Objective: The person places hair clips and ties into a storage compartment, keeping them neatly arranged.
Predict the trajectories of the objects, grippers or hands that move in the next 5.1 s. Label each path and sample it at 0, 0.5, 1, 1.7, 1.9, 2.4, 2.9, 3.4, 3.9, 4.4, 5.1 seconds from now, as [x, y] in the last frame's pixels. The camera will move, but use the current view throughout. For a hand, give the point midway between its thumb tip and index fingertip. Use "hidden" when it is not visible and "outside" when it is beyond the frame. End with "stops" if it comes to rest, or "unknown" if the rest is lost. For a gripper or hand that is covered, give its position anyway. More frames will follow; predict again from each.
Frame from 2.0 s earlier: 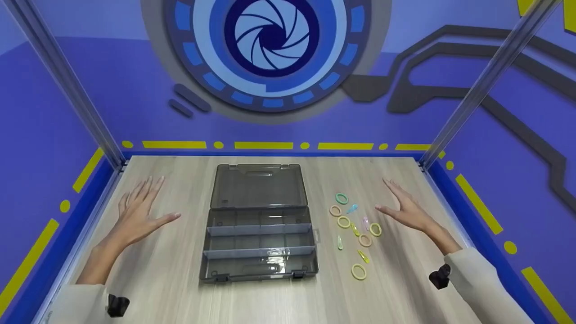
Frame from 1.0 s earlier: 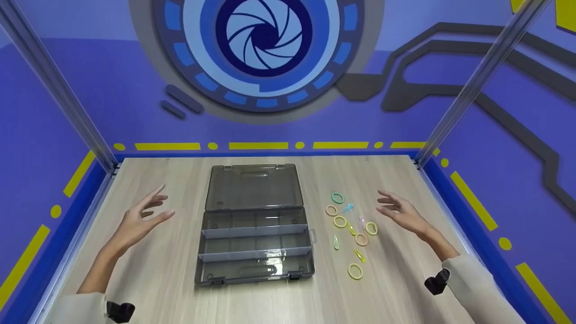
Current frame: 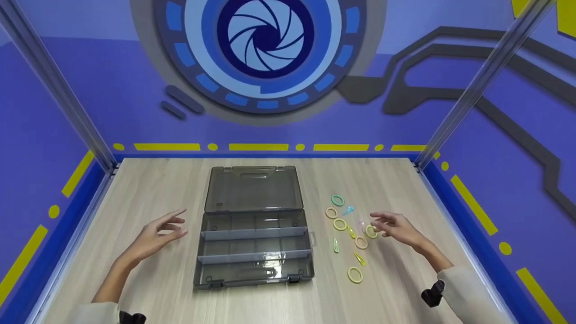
peach hair tie: [361, 243] [361, 243] [361, 243] [361, 243] [360, 242] [360, 244] [359, 242] [356, 237] [350, 234] [332, 230] [306, 233]
left hand: [189, 223] [196, 234] [202, 242] [205, 248] stops
right hand: [376, 223] [371, 231] [370, 239] [366, 242] [365, 242] [365, 243] [365, 241] [363, 237] [355, 233] [338, 229] [311, 232]

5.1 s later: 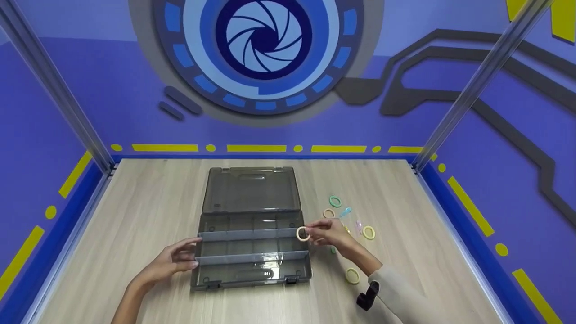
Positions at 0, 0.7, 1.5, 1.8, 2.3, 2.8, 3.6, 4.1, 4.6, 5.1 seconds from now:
peach hair tie: [303, 234] [276, 234] [250, 235] [240, 240] [227, 246] [212, 248] stops
right hand: [308, 233] [282, 234] [257, 234] [248, 239] [236, 246] [222, 248] [217, 250] [229, 246] [253, 236] [288, 223]

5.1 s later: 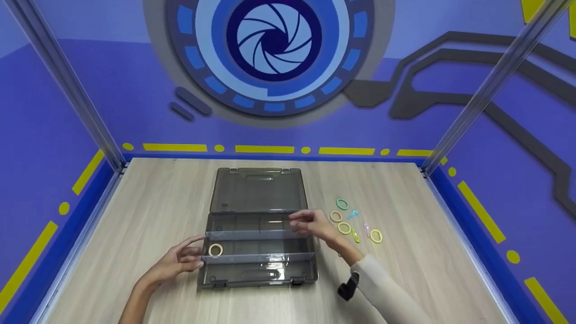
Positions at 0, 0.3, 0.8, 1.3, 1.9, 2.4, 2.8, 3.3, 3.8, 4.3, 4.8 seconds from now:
yellow hair tie: [359, 279] [359, 279] [359, 279] [359, 279] [359, 279] [358, 281] [357, 270] [357, 263] [357, 253] [352, 242] [340, 229]
right hand: [295, 224] [317, 220] [344, 226] [355, 248] [363, 271] [359, 276] [360, 268] [361, 260] [361, 251] [358, 239] [347, 228]

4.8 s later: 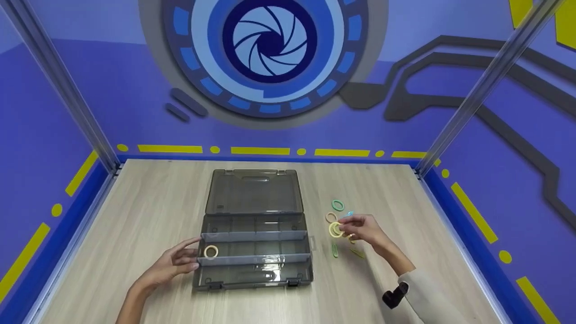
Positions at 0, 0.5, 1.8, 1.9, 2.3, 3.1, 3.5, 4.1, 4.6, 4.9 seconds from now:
yellow hair tie: [336, 229] [317, 225] [257, 238] [251, 240] [236, 245] [224, 252] stops
right hand: [343, 229] [326, 225] [265, 238] [260, 240] [244, 244] [234, 251] [235, 249] [241, 245] [261, 234] [278, 227]

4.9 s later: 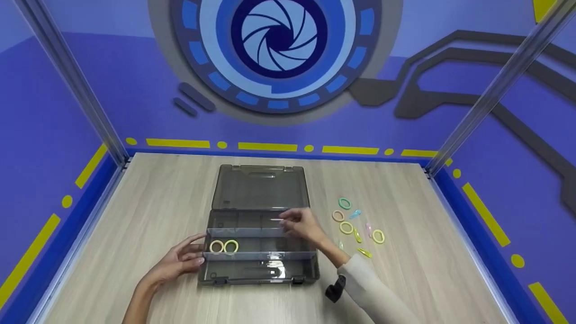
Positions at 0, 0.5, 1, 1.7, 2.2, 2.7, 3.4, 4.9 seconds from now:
right hand: [284, 224] [331, 216] [366, 221] [370, 214] [357, 203] [351, 209] [353, 208] [349, 215]

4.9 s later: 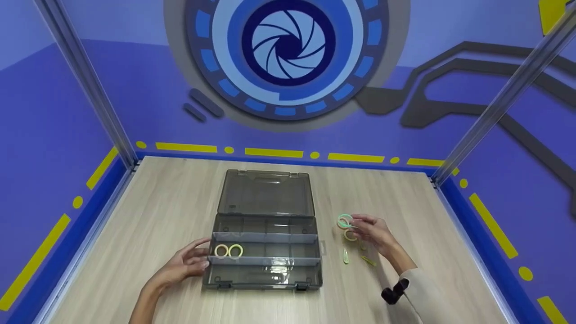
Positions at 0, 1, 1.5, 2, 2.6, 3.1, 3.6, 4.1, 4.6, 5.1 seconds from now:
mint green hair tie: [346, 221] [312, 235] [295, 238] [278, 242] [261, 250] [254, 253] stops
right hand: [354, 222] [320, 237] [302, 238] [285, 241] [269, 249] [264, 252] [261, 251] [266, 248] [278, 242] [317, 222]

